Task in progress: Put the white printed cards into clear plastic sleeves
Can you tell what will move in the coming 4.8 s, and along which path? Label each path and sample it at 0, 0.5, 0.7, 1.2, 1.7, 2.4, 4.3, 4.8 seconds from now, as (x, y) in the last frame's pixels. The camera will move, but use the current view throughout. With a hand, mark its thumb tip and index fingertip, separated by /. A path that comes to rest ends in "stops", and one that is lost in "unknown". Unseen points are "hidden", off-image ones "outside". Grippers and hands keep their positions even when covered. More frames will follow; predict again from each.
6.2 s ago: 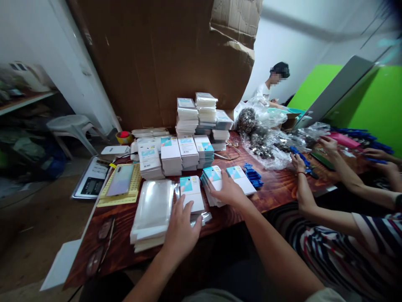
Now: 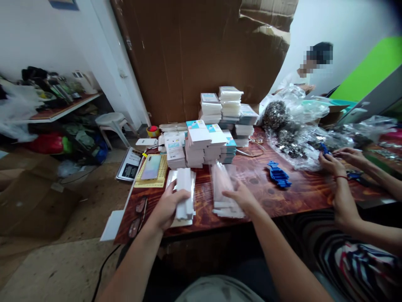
stack of white and teal cards: (183, 191) (211, 189) (214, 184) (209, 191) (211, 190) (226, 185) (213, 190) (213, 190)
bunch of clear plastic sleeves: (225, 191) (231, 186) (190, 192) (180, 191) stops
dark-framed eyeglasses: (138, 217) (138, 217) (138, 217) (138, 217) (138, 217) (138, 217) (132, 225) (145, 201)
left hand: (190, 193)/(185, 180) (212, 188)/(208, 180) (179, 186)/(178, 182) (175, 187)/(168, 176) (204, 193)/(207, 191) (236, 177)/(232, 177) (137, 184)/(133, 186) (151, 202)/(143, 200)
right hand: (222, 192)/(225, 178) (232, 191)/(232, 173) (193, 191)/(197, 171) (209, 191)/(211, 182) (216, 190)/(214, 192) (243, 179)/(239, 186) unknown

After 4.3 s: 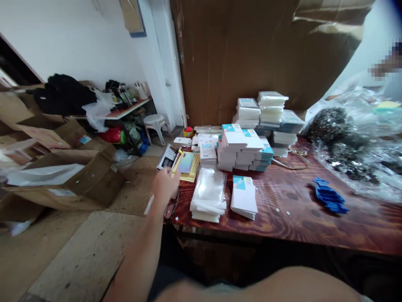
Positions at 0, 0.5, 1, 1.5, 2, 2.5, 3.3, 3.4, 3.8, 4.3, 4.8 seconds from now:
dark-framed eyeglasses: (170, 204) (181, 187) (178, 169) (197, 165) (197, 165) (197, 165) hidden hidden hidden hidden hidden
clear plastic sleeve: hidden hidden hidden (213, 183) (212, 180) (217, 178) (200, 176) (199, 176) (206, 180) (205, 182) (224, 187)
white printed card: hidden hidden hidden hidden hidden hidden (247, 189) (247, 188) (249, 184) (234, 196) (226, 190)
left hand: (177, 171)/(173, 172) (185, 189)/(179, 186) (184, 173)/(180, 169) (205, 181)/(209, 190) (208, 181)/(207, 187) (216, 181)/(216, 185) (207, 181)/(208, 179) (208, 181)/(208, 180) (209, 180)/(211, 180) (214, 183)/(215, 183) (220, 185)/(221, 183)

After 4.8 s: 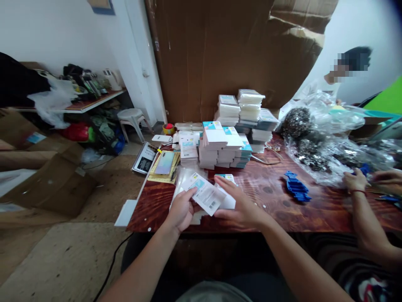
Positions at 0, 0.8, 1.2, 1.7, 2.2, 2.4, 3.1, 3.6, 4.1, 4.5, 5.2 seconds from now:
clear plastic sleeve: (202, 191) (199, 181) (251, 188) (251, 188) (251, 187) (251, 187) (251, 187) (251, 187) (251, 187) (251, 187) hidden
white printed card: (205, 194) (198, 179) (251, 186) (251, 186) (251, 185) (251, 185) (251, 185) (251, 185) (251, 185) (251, 185) hidden
clear plastic sleeve: hidden hidden (192, 189) (193, 198) (189, 191) (196, 186) (190, 186) (198, 184) (200, 191) (205, 185) (252, 185)
white printed card: hidden hidden (226, 191) (224, 189) (222, 187) (228, 187) (215, 196) (209, 189) (202, 192) (206, 184) (252, 184)
left hand: (199, 189)/(200, 186) (211, 195)/(210, 203) (189, 189)/(176, 182) (175, 194)/(176, 194) (188, 183)/(186, 186) (191, 181)/(190, 183) (197, 178)/(195, 182) (200, 182)/(199, 180) (209, 196)/(211, 195) (221, 204)/(215, 213) (192, 185)/(183, 185)
right hand: (214, 214)/(210, 183) (217, 183)/(217, 188) (259, 192)/(268, 193) unknown

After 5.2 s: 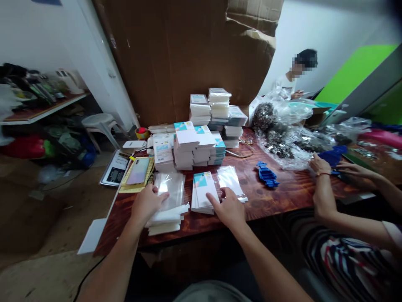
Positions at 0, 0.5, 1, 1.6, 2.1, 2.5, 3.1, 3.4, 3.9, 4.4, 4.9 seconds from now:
clear plastic sleeve: (170, 192) (169, 194) (169, 194) (163, 188) (163, 188) (163, 189) (158, 190) (162, 190) (171, 198) (219, 185) (230, 183)
white printed card: (205, 188) (208, 188) (206, 186) (205, 190) (202, 192) (200, 190) (204, 208) (197, 204) (174, 197) (219, 182) (231, 182)
left hand: (167, 193)/(158, 194) (161, 187)/(162, 190) (162, 187)/(164, 187) (164, 186)/(161, 191) (166, 187)/(164, 191) (165, 187)/(165, 189) (160, 184)/(159, 188) (171, 188)/(168, 191) (180, 196)/(179, 191) (215, 203)/(211, 201) (168, 192)/(154, 189)
right hand: (215, 193)/(222, 192) (215, 192)/(219, 196) (210, 195)/(216, 186) (209, 198)/(220, 183) (214, 210)/(213, 213) (218, 205)/(210, 205) (218, 200)/(218, 203) (207, 198)/(209, 203) (194, 205)/(202, 201) (229, 189)/(229, 188) (212, 202)/(211, 193)

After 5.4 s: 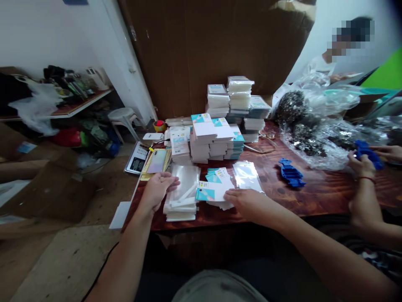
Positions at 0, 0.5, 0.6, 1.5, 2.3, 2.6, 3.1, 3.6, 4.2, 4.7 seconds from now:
clear plastic sleeve: (183, 186) (184, 175) (186, 175) (197, 186) (248, 180) stops
white printed card: (214, 192) (218, 203) (217, 201) (198, 186) (248, 178) stops
clear plastic sleeve: hidden hidden hidden hidden (185, 185) (183, 184) (183, 185) (184, 177) (186, 187) (194, 193)
white printed card: hidden hidden hidden hidden (225, 189) (222, 187) (223, 185) (216, 217) (213, 202) (196, 193)
left hand: (177, 178)/(174, 178) (192, 175)/(190, 181) (193, 176)/(191, 181) (202, 187)/(201, 183) (182, 183)/(171, 182) (174, 181)/(171, 186) (177, 178)/(174, 180) (190, 176)/(188, 179) (193, 182)/(190, 185) (204, 192)/(202, 188)
right hand: (235, 202)/(229, 203) (232, 198)/(232, 204) (229, 196)/(231, 203) (214, 196)/(213, 193) (249, 183)/(252, 181) (231, 209)/(222, 199) (238, 205)/(234, 207) (237, 208)/(235, 209) (230, 198)/(231, 200) (215, 203)/(215, 192)

